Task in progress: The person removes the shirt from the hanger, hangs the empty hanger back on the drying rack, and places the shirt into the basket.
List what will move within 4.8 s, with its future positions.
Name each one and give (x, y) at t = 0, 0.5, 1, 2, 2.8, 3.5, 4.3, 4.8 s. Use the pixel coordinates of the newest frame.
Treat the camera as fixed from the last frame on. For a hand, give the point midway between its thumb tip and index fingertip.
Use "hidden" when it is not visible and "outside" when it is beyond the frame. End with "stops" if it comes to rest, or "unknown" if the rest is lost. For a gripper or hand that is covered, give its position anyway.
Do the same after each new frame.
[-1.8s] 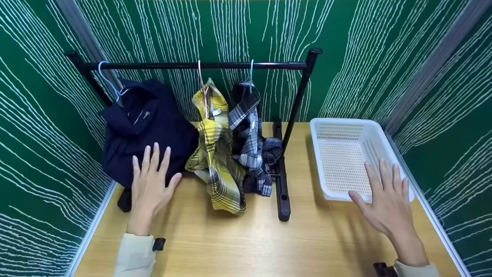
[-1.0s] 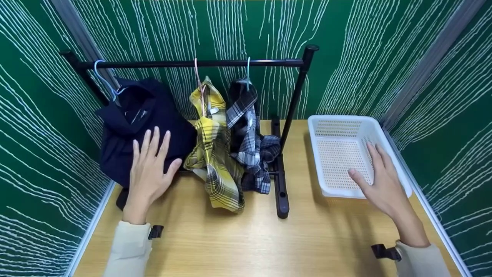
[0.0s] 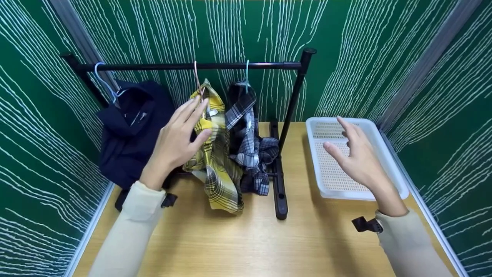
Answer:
black and grey plaid shirt: (250, 142) (250, 142) (250, 142) (249, 141) (255, 141) (263, 140) (276, 139) (290, 145)
turquoise wire hanger: (247, 91) (247, 91) (247, 91) (246, 91) (246, 95) (256, 97) (271, 95) (288, 109)
left hand: (219, 113) (242, 96) (248, 84) (250, 88) (249, 93) (255, 90) (268, 83) (282, 94)
right hand: (341, 129) (339, 126) (337, 128) (336, 136) (334, 137) (334, 135) (352, 121) (351, 112)

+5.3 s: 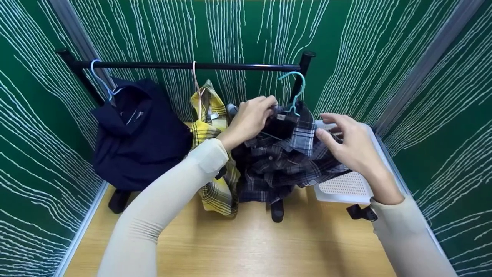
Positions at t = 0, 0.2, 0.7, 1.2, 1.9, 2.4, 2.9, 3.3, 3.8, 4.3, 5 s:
turquoise wire hanger: (290, 122) (290, 124) (291, 131) (293, 130) (294, 131) (294, 130) (292, 129) (291, 129) (290, 128) stops
left hand: (283, 108) (282, 111) (285, 123) (271, 127) (265, 131) (272, 122) (282, 116) (286, 116) stops
right hand: (328, 121) (322, 126) (323, 134) (326, 132) (326, 132) (324, 133) (319, 133) (316, 132) (314, 132) (319, 137) (334, 144)

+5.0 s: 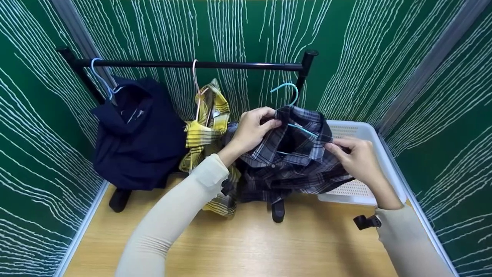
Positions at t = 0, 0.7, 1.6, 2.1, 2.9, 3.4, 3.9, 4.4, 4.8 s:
turquoise wire hanger: (290, 132) (289, 132) (288, 131) (289, 133) (287, 130) (283, 126) (280, 120) (276, 119) (274, 117)
left hand: (290, 119) (291, 118) (290, 120) (292, 120) (287, 115) (284, 111) (279, 103) (276, 104) (274, 103)
right hand: (336, 144) (343, 140) (342, 133) (347, 148) (355, 151) (352, 153) (354, 151) (361, 142) (362, 138)

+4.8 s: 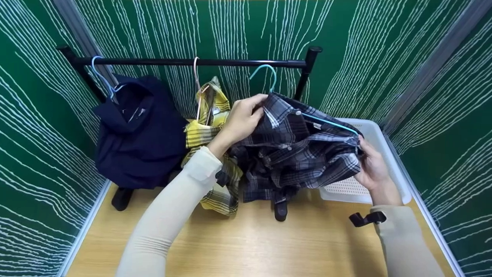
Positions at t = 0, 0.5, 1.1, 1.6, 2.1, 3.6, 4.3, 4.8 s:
black and grey plaid shirt: (294, 149) (291, 150) (287, 154) (289, 158) (287, 160) (284, 167) (277, 176) (273, 175)
turquoise wire hanger: (277, 115) (278, 116) (280, 118) (287, 123) (293, 125) (354, 122) (353, 114) (333, 111)
left hand: (277, 101) (278, 102) (279, 105) (286, 109) (289, 111) (284, 124) (272, 148) (263, 123)
right hand: (367, 137) (351, 147) (355, 129) (333, 124) (329, 128) (400, 122) (399, 119) (375, 115)

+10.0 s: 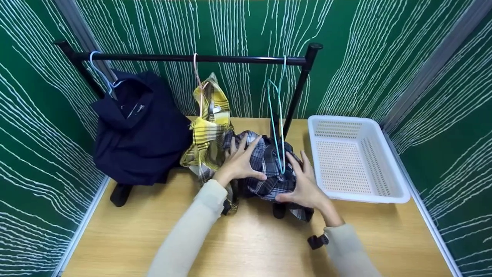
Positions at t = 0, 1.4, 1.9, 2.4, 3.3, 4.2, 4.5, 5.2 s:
black and grey plaid shirt: (271, 169) (276, 166) (304, 167) (354, 140) (351, 154) (346, 157) (344, 159) (352, 161)
left hand: (273, 155) (281, 156) (306, 154) (355, 130) (358, 163) (348, 176) (328, 176) (274, 168)
right hand: (291, 173) (296, 160) (325, 158) (382, 129) (381, 152) (373, 157) (364, 149) (334, 158)

